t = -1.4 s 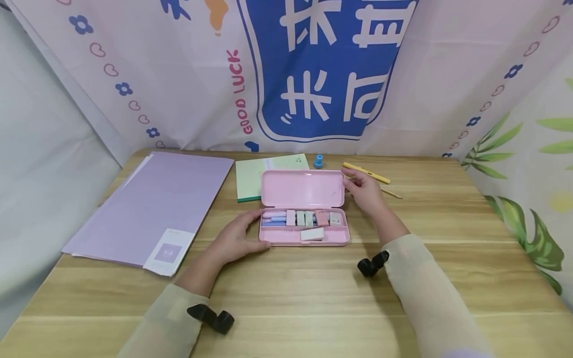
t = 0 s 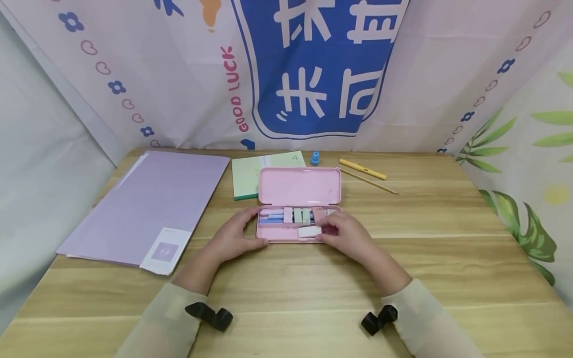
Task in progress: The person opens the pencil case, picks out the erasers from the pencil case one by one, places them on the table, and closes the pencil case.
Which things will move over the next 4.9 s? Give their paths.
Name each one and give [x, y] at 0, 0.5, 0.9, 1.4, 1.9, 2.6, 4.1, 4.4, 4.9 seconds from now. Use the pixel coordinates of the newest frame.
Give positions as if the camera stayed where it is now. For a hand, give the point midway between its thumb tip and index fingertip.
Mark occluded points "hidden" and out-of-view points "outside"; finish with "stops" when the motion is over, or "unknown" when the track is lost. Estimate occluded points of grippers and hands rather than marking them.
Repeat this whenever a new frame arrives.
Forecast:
plain white eraser: [310, 232] [355, 214] [420, 212] [436, 216] stops
white eraser with printed sleeve: [332, 212] [332, 212] [332, 212] [332, 212] [332, 212] [333, 215] [420, 216] [426, 223] [426, 223]
right hand: [309, 231] [354, 218] [418, 215] [432, 219] [402, 212] [326, 222] [417, 219] [423, 225] [421, 221]

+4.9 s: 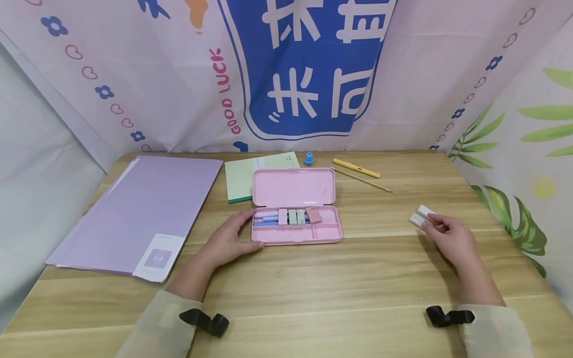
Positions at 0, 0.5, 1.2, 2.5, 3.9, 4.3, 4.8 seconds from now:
salmon pink eraser: [313, 215] [313, 215] [314, 215] [393, 221] [412, 229] stops
right hand: [415, 219] [357, 215] [305, 217] [388, 222] [347, 217] [301, 220] [294, 217]

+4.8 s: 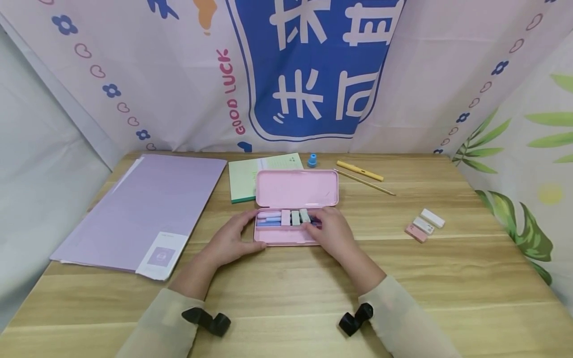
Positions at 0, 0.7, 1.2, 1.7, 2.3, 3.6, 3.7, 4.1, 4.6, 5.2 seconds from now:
pale green eraser: [304, 216] [307, 214] [325, 212] [418, 216] [453, 233] stops
right hand: [297, 218] [300, 217] [321, 214] [412, 218] [447, 235] [320, 214] [309, 216] [286, 221] [294, 218] [299, 216]

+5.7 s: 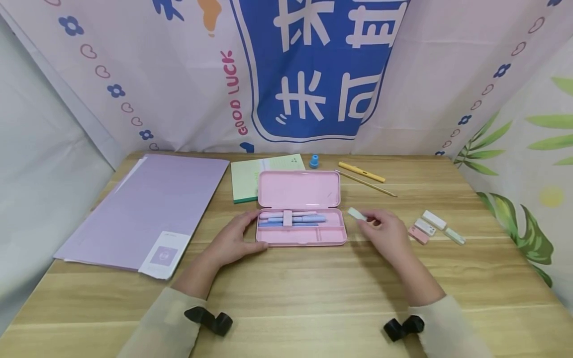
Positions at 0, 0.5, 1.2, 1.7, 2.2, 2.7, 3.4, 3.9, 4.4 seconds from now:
pale green eraser: [357, 215] [429, 229] [448, 243] stops
light pink eraser: [287, 218] [287, 218] [287, 218] [287, 218] [287, 218] [288, 217] [293, 218] [314, 220] [374, 227]
right hand: [351, 217] [424, 233] [442, 245] [413, 226] [334, 215] [281, 220] [284, 219] [305, 222] [367, 228]

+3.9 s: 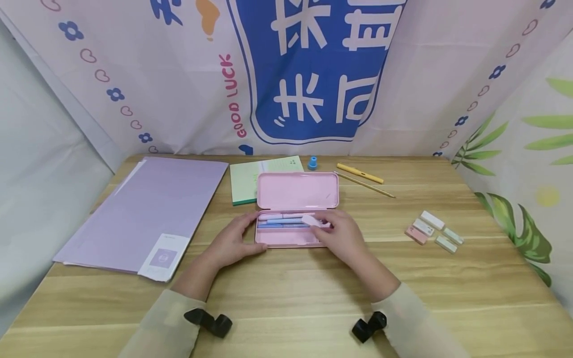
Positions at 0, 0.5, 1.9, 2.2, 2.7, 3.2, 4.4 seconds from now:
pink pencil case: hidden [300, 210] [299, 210] [299, 210] [299, 210] [299, 210] [301, 227]
light pink eraser: [312, 221] [372, 227] [436, 251] stops
right hand: [304, 223] [366, 229] [429, 248] [401, 229] [343, 189] [326, 176] [327, 223]

